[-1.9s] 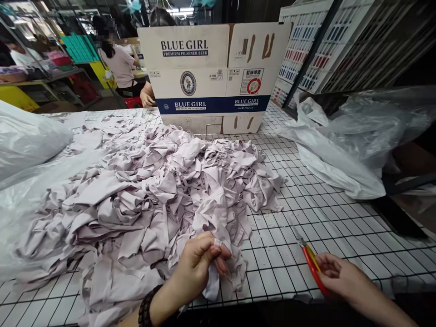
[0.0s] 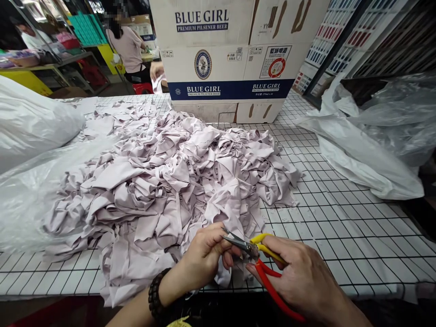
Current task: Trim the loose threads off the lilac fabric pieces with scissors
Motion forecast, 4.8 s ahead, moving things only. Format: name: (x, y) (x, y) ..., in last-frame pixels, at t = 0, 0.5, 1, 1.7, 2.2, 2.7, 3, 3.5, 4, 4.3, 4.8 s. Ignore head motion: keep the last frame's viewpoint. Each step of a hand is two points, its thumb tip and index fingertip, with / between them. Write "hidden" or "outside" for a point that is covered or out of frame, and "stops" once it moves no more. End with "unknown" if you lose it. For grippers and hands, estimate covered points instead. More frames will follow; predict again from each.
red and yellow scissors: (259, 257) (259, 259) (278, 251) (258, 230) (313, 228) (324, 227) (263, 220) (284, 222) (258, 222) (248, 215) (259, 226)
lilac fabric piece: (230, 232) (230, 232) (233, 235) (233, 238) (254, 221) (264, 232) (232, 232) (234, 236) (230, 233) (230, 233) (236, 239)
left hand: (234, 238)/(239, 258) (235, 241)/(238, 263) (236, 239)/(237, 263) (226, 255)/(223, 264) (236, 196)/(230, 198) (233, 218)/(223, 218) (219, 203)/(213, 208) (204, 227)/(203, 219) (211, 225)/(214, 228) (232, 235)/(227, 237) (238, 233)/(242, 240)
right hand: (252, 263)/(270, 267) (252, 263)/(270, 268) (258, 251)/(275, 264) (238, 229)/(251, 228) (284, 225)/(295, 228) (295, 223)/(307, 221) (248, 214)/(256, 215) (261, 219)/(273, 222) (243, 221)/(247, 211) (233, 219)/(236, 214) (238, 225)/(248, 222)

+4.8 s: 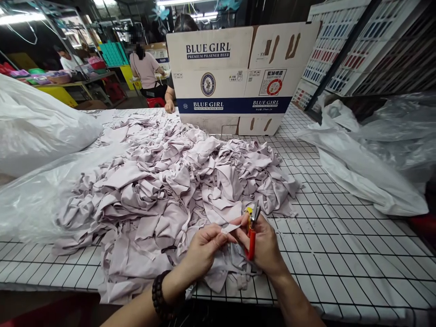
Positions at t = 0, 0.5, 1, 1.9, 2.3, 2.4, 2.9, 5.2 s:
red and yellow scissors: (252, 231) (267, 245) (256, 251) (256, 253) (256, 255) (256, 254) (250, 252) (310, 245)
lilac fabric piece: (228, 241) (234, 232) (235, 233) (231, 234) (231, 235) (230, 235) (229, 233) (229, 225)
left hand: (229, 233)/(235, 243) (232, 229)/(233, 244) (236, 232)/(234, 250) (233, 236)/(234, 252) (235, 235)/(236, 251) (236, 235)/(235, 250) (235, 235)/(232, 250) (209, 222)/(213, 231)
right hand: (232, 229)/(241, 227) (245, 244)/(258, 245) (251, 257)/(262, 255) (253, 253)/(263, 256) (256, 255)/(263, 259) (254, 256)/(263, 260) (247, 255)/(255, 255) (259, 242)/(256, 232)

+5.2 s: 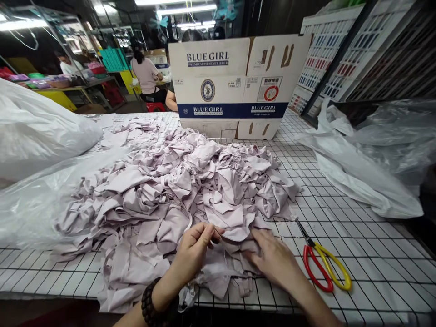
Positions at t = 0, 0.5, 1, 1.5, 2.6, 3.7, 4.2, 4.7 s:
red and yellow scissors: (317, 254) (317, 254) (317, 254) (317, 254) (317, 254) hidden (320, 257) (339, 262)
lilac fabric piece: (232, 232) (164, 215) (117, 110) hidden hidden hidden hidden hidden
lilac fabric piece: hidden hidden (204, 175) (175, 139) (181, 205) (174, 195) (189, 191) (189, 194)
left hand: (212, 228)/(217, 238) (168, 172)/(180, 174) (169, 132)/(164, 129) (165, 119)/(169, 123) (188, 225)/(201, 226) (176, 206)/(189, 220) (200, 208)/(209, 217) (206, 211)/(216, 220)

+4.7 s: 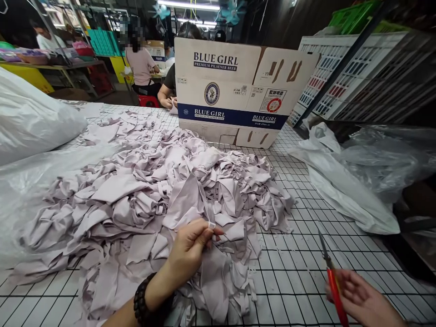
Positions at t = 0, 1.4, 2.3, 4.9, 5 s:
red and yellow scissors: (332, 274) (232, 249) (234, 253) (239, 223) (246, 220)
lilac fabric piece: (191, 207) (186, 210) (185, 209) (209, 222) (212, 224)
left hand: (212, 228)/(221, 237) (208, 235)/(211, 250) (210, 236)/(216, 253) (216, 230)/(227, 244) (218, 231)/(226, 246)
right hand: (313, 290)/(325, 274) (225, 253)/(243, 250) (227, 255)/(250, 255) (216, 233)/(225, 222) (223, 222)/(229, 214)

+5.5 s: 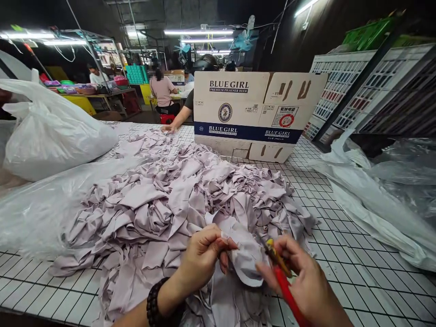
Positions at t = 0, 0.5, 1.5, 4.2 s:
red and yellow scissors: (279, 270) (258, 268) (255, 272) outside
lilac fabric piece: (240, 247) (234, 243) (235, 246) (247, 252)
left hand: (228, 237)/(235, 252) (229, 245)/(228, 270) (232, 246)/(228, 270) unknown
right hand: (253, 258)/(273, 259) (250, 267)/(268, 267) (246, 268)/(266, 272) (261, 245)/(262, 254)

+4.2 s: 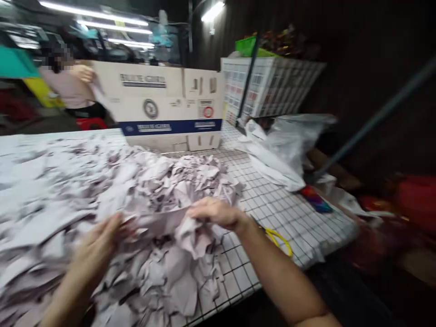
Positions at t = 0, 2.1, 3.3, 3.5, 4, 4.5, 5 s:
lilac fabric piece: (178, 227) outside hidden hidden hidden hidden hidden
lilac fabric piece: hidden (145, 179) (199, 207) (187, 203) (151, 212) (167, 219) (149, 201)
right hand: (188, 216)/(192, 223) (151, 176)/(145, 175) unknown

